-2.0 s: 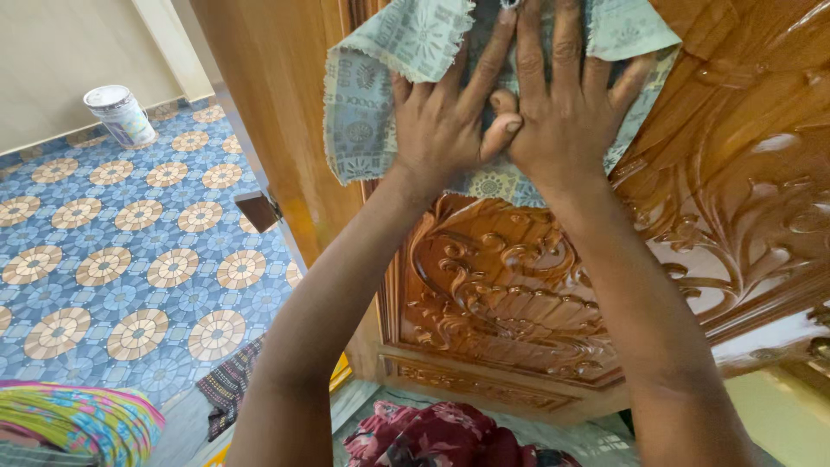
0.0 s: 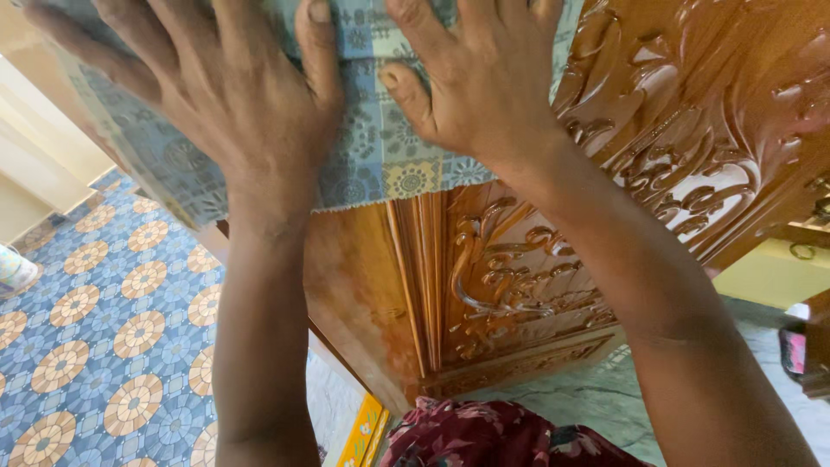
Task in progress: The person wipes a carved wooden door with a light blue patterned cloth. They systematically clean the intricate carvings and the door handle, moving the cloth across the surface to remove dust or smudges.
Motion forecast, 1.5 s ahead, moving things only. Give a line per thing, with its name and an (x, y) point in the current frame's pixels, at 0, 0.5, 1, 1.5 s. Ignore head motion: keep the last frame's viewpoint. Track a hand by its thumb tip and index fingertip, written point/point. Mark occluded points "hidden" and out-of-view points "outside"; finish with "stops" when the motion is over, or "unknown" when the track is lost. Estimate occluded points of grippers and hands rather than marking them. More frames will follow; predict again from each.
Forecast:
light blue patterned cloth: (350, 71) (392, 128) (426, 203) (475, 193)
left hand: (306, 8)/outside (385, 130)/(315, 68) (430, 204)/(383, 172) (480, 209)/(446, 171)
right hand: (403, 79)/outside (442, 162)/(443, 91) (450, 210)/(456, 171) (517, 205)/(541, 154)

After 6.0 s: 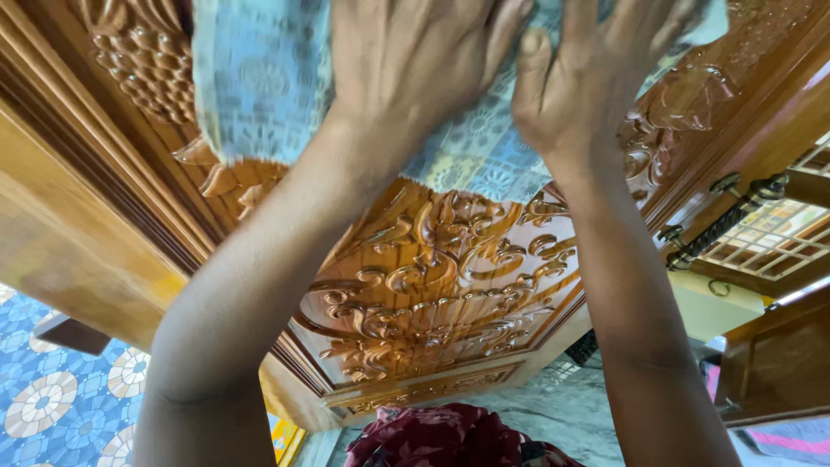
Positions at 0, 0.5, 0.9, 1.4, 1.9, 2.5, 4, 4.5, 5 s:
light blue patterned cloth: (447, 65) (438, 130) (431, 185) (401, 259) (396, 279) (389, 261) (459, 50) (495, 38) (531, 25)
right hand: (535, 34)/outside (491, 145)/(518, 72) (478, 209)/(503, 158) (436, 268)/(449, 230) (426, 285)/(446, 250) (444, 282)/(460, 245) (528, 77)/outside unknown

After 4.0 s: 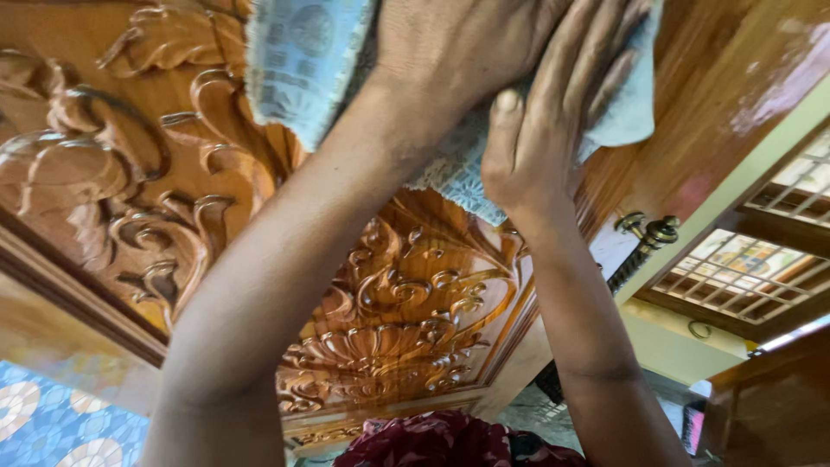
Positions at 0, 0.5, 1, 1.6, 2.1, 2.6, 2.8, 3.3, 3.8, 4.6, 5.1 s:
light blue patterned cloth: (454, 65) (485, 56) (517, 48) (529, 126) (498, 180) (443, 180) (430, 179) (406, 208) (356, 241) (292, 243) (343, 271)

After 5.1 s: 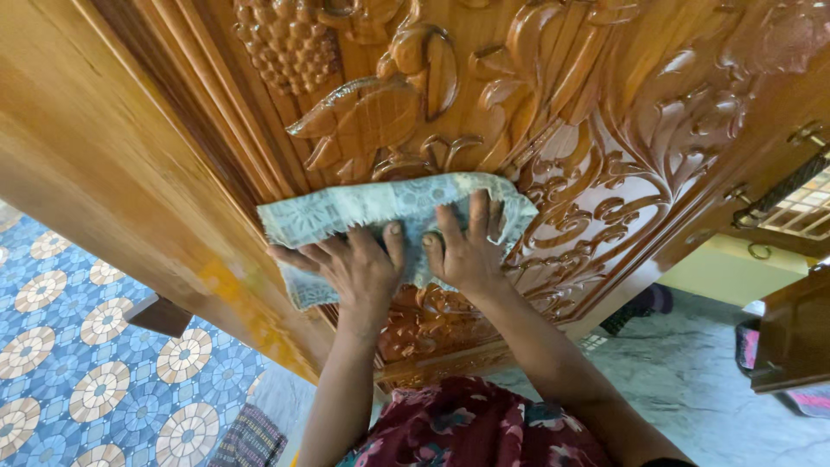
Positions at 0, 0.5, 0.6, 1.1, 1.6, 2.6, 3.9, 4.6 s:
light blue patterned cloth: (399, 231) (427, 258) (430, 255) (443, 253) (446, 244) (446, 244) (477, 167) (435, 140)
left hand: (392, 226)/(340, 205) (433, 258)/(402, 237) (434, 259)/(407, 242) (469, 249)/(458, 222) (464, 248)/(456, 219) (458, 248)/(431, 223) (470, 181)/(431, 143) (432, 167)/(387, 126)
right hand: (431, 235)/(444, 208) (456, 262)/(470, 250) (461, 262)/(472, 239) (460, 261)/(467, 230) (466, 250)/(477, 228) (471, 255)/(485, 221) (511, 177)/(556, 122) (475, 154)/(495, 92)

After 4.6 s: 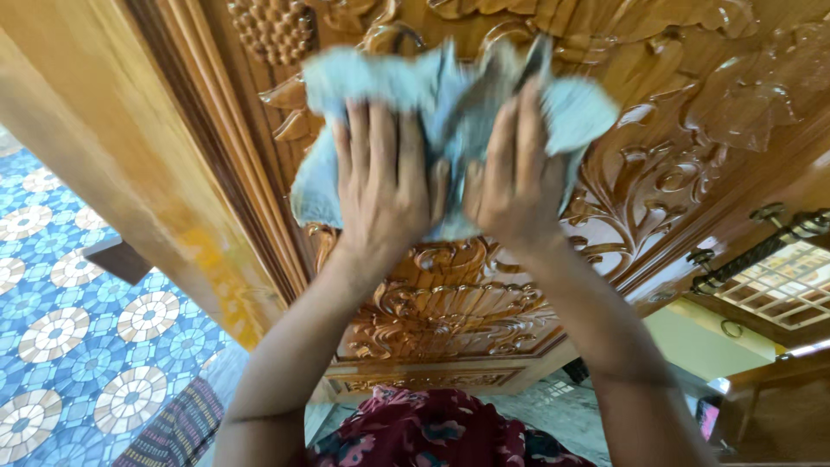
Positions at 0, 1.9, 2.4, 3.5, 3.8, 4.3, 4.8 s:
light blue patterned cloth: (447, 136) (353, 117) (372, 208) (396, 283) (365, 262) (302, 163) (242, 43)
left hand: (440, 162)/(405, 114) (340, 115)/(278, 59) (378, 218)/(348, 197) (389, 302)/(368, 281) (361, 275)/(353, 266) (309, 160)/(272, 145) outside
right hand: (483, 158)/(514, 103) (370, 117)/(377, 45) (399, 229)/(406, 194) (416, 302)/(424, 278) (403, 285)/(408, 262) (331, 196)/(314, 145) unknown

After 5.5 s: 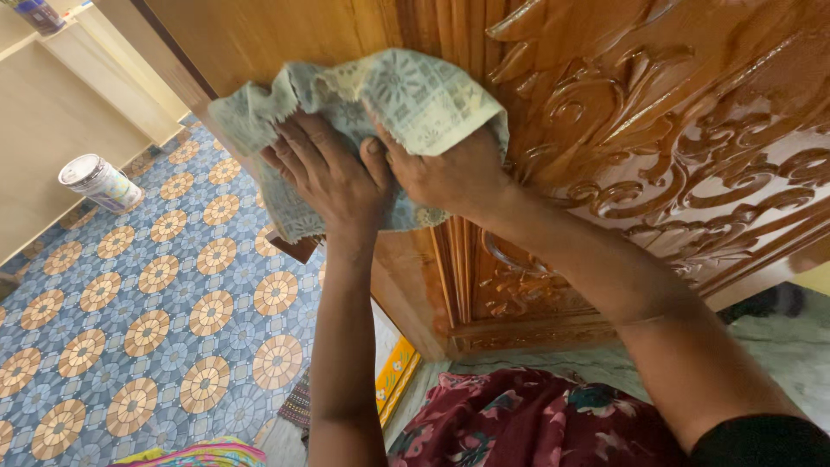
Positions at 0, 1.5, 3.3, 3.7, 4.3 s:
light blue patterned cloth: (357, 140) (413, 246) hidden (451, 61) (470, 212)
left hand: (369, 135)/(299, 111) (420, 244)/(410, 252) unknown
right hand: (386, 141)/(369, 96) (424, 248)/(425, 238) unknown

